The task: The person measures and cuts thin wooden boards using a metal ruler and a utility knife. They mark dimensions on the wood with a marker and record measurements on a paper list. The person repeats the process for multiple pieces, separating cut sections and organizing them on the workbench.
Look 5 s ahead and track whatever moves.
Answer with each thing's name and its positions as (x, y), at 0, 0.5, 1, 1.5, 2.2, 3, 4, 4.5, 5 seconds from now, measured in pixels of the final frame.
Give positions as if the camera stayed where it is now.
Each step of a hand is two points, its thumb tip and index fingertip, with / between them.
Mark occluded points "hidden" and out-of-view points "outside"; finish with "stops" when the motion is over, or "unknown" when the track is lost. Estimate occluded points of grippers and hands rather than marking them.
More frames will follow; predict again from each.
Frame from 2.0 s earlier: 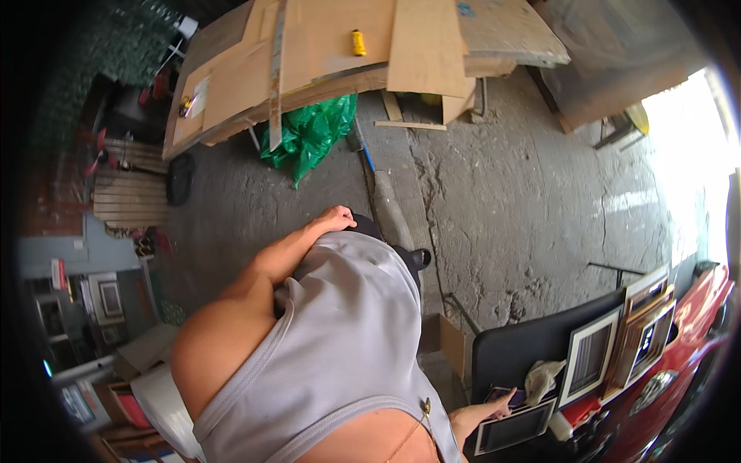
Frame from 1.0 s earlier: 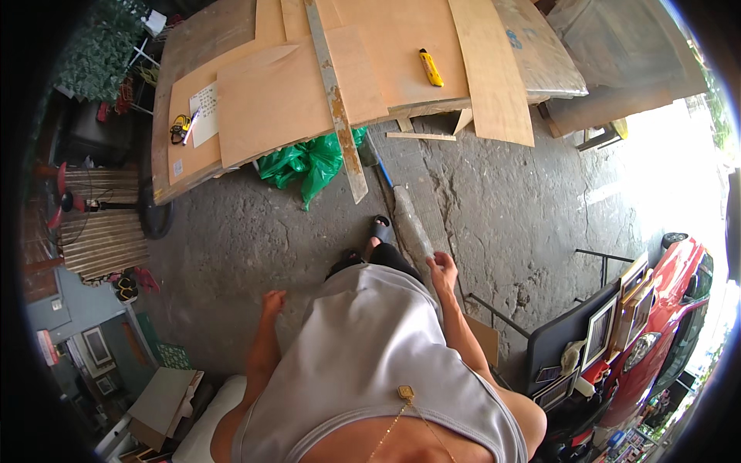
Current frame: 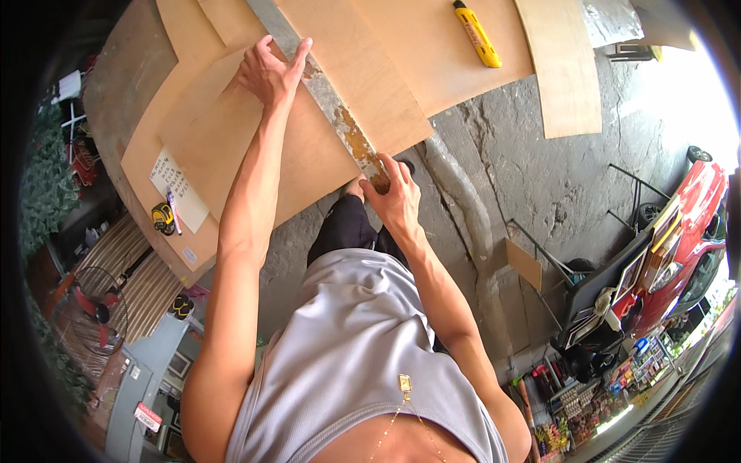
long rusty metal ruler: (310, 79) (313, 80) (311, 80) (313, 83) (317, 85) (329, 91) (331, 84) (336, 88) (336, 92)
yellow utility knife: (477, 36) (477, 36) (477, 36) (477, 36) (477, 36) (345, 15) (304, 17) (313, 32) (362, 118)
left hand: (308, 44)/(269, 40) (311, 50)/(267, 45) (314, 60)/(267, 42) (307, 58)/(262, 44) (321, 73)/(274, 39) (326, 113)/(302, 61) (327, 112)/(315, 79) (329, 113)/(313, 74) (327, 112)/(306, 64)
right hand: (363, 185)/(381, 156) (365, 189)/(381, 161) (365, 189)/(381, 161) (365, 190)/(382, 162) (459, 97)/(477, 77) (352, 13)/(341, 3) (307, 27)/(310, 8) (315, 37)/(314, 28) (376, 142)/(372, 107)

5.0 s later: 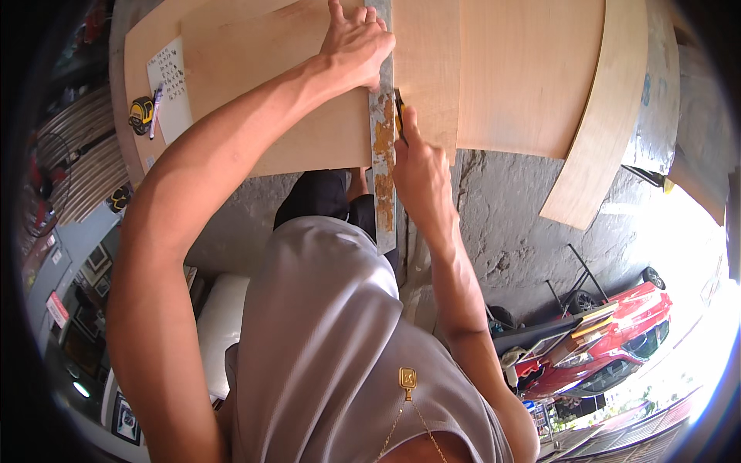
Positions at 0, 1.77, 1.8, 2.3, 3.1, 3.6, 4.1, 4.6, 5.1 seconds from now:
long rusty metal ruler: (380, 69) (378, 82) (379, 78) (385, 68) (487, 49) stops
yellow utility knife: (402, 119) (400, 173) (401, 175) (407, 184) (411, 6) outside (409, 11) (407, 25) (403, 85)
left hand: (365, 88)/(372, 29) (365, 89)/(370, 33) (365, 88)/(370, 32) (376, 78)/(374, 14) (374, 2)/outside (375, 5)/outside (379, 5)/outside outside outside
right hand: (401, 148)/(415, 112) (400, 205)/(408, 165) (400, 216)/(407, 177) (395, 198)/(418, 176) (407, 9)/(416, 1) outside outside outside/(411, 5) (396, 71)/(410, 74)

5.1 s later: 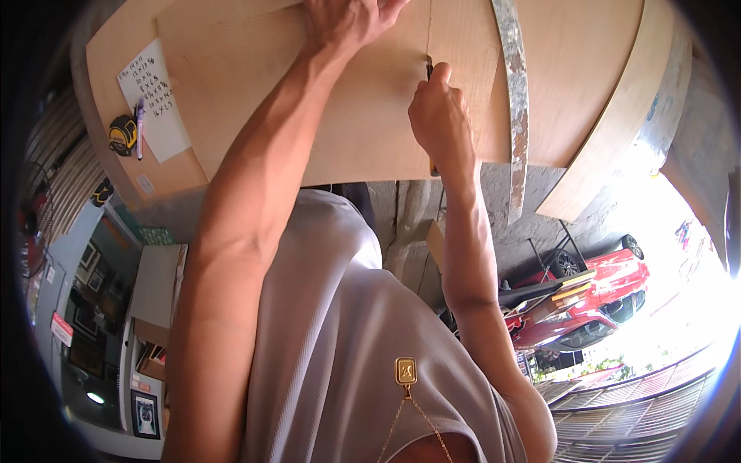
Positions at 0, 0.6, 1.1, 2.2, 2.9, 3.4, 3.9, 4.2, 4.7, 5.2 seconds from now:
long rusty metal ruler: (515, 52) (515, 52) (515, 52) (515, 52) (515, 52) (515, 52) (498, 28) (517, 14) (546, 8) (546, 8)
yellow utility knife: (432, 104) (426, 230) (444, 17) (448, 51) (425, 155) (452, 234) (528, 122) (550, 109) (479, 123) (504, 141)
thin plywood board with leaf-shaped grain mark: (336, 81) (336, 81) (336, 81) (336, 81) (336, 81) (336, 81) (336, 81) (336, 81) (330, 59) (347, 60)
left hand: outside outside outside outside outside outside outside outside (227, 114)/(192, 127) (191, 112)/(190, 117)
right hand: (423, 84)/(437, 86) (418, 228)/(429, 226) outside (441, 15)/(447, 30) (418, 148)/(430, 152) (442, 232)/(452, 228) (506, 118)/(529, 114) (527, 104)/(544, 102) (457, 116)/(476, 116) (488, 149)/(476, 112)

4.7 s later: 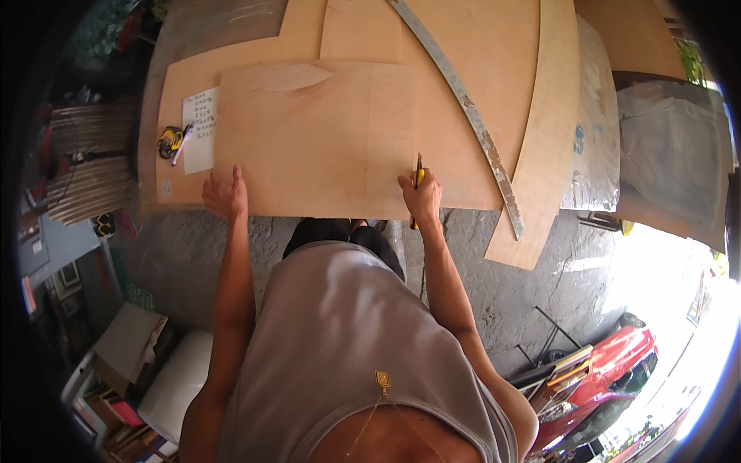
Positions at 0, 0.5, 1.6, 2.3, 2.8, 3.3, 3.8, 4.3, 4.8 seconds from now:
yellow utility knife: (418, 183) (435, 186) (420, 242) (437, 186) (421, 124) (510, 245) (432, 346) (401, 228) (397, 319)
thin plywood board with leaf-shaped grain mark: (315, 139) (325, 142) (324, 164) (325, 137) (305, 119) (294, 119) (305, 139) stops
narrow plywood offcut strip: hidden hidden hidden hidden (405, 111) (498, 199) (447, 336) (427, 199) hidden
left hand: (240, 165)/(214, 166) (219, 151)/(213, 163) (229, 151)/(222, 150) (235, 164)/(218, 165) (243, 162)/(219, 171) (235, 164)/(218, 168) (362, 304)/(370, 301) (359, 290)/(364, 282) (369, 296)/(371, 292)
right hand: (400, 178)/(416, 179) (421, 192)/(412, 170) (396, 232)/(409, 222) (409, 183)/(430, 168) (404, 141)/(421, 127) (489, 234)/(496, 228) (442, 336)/(441, 340) (410, 215)/(407, 219) (399, 304)/(400, 307)

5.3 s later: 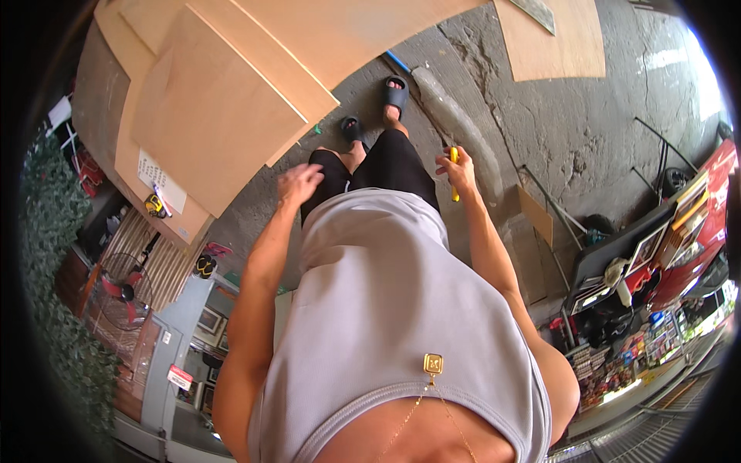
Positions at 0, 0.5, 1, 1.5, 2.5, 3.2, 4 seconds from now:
long rusty metal ruler: (527, 7) (527, 7) (527, 7) (527, 7) outside (257, 3) (201, 87)
yellow utility knife: (454, 169) (444, 157) (417, 155) (413, 85) outside (422, 80) (373, 33)
thin plywood board with leaf-shaped grain mark: (212, 110) (212, 110) (212, 110) (212, 110) (240, 93) (248, 82) (233, 87)
left hand: (321, 177)/(317, 168) (343, 181)/(346, 175) (358, 212)/(356, 206) (241, 184)/(254, 180) (174, 147)/(175, 135) (185, 136)/(184, 138) (242, 43)/(202, 49)
right hand: (437, 158)/(443, 154) (424, 166)/(425, 151) (414, 171)/(414, 158) (391, 96)/(406, 89) outside (419, 100)/(413, 74) (354, 44)/(374, 25)

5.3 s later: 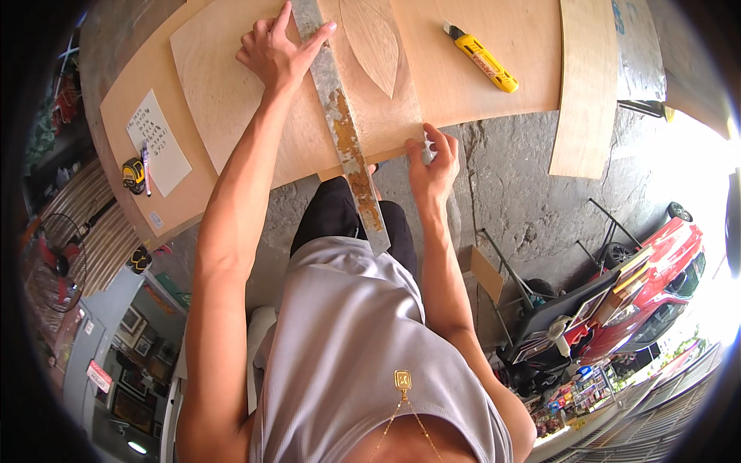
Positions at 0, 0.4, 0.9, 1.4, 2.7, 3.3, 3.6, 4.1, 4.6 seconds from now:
long rusty metal ruler: (325, 75) (321, 61) (320, 60) (318, 57) (318, 53) (319, 58) (318, 52) (323, 68) (330, 69)
yellow utility knife: (482, 59) (482, 59) (482, 59) (482, 59) (482, 59) (482, 59) (482, 59) (482, 59) (436, 14)
left hand: (331, 34)/(285, 8) (320, 17)/outside (319, 17)/(281, 0) (327, 19)/(283, 3) (327, 22)/(286, 6) (327, 17)/(284, 1) (328, 18)/outside (309, 89)/(300, 18) (316, 91)/(303, 42)
right hand: (409, 143)/(426, 124) (349, 185)/(371, 155) (349, 185)/(369, 158) (350, 188)/(368, 160) (348, 187)/(369, 160) (349, 183)/(368, 157) (349, 182)/(368, 156) (412, 133)/(433, 108) (432, 18)/(428, 12)

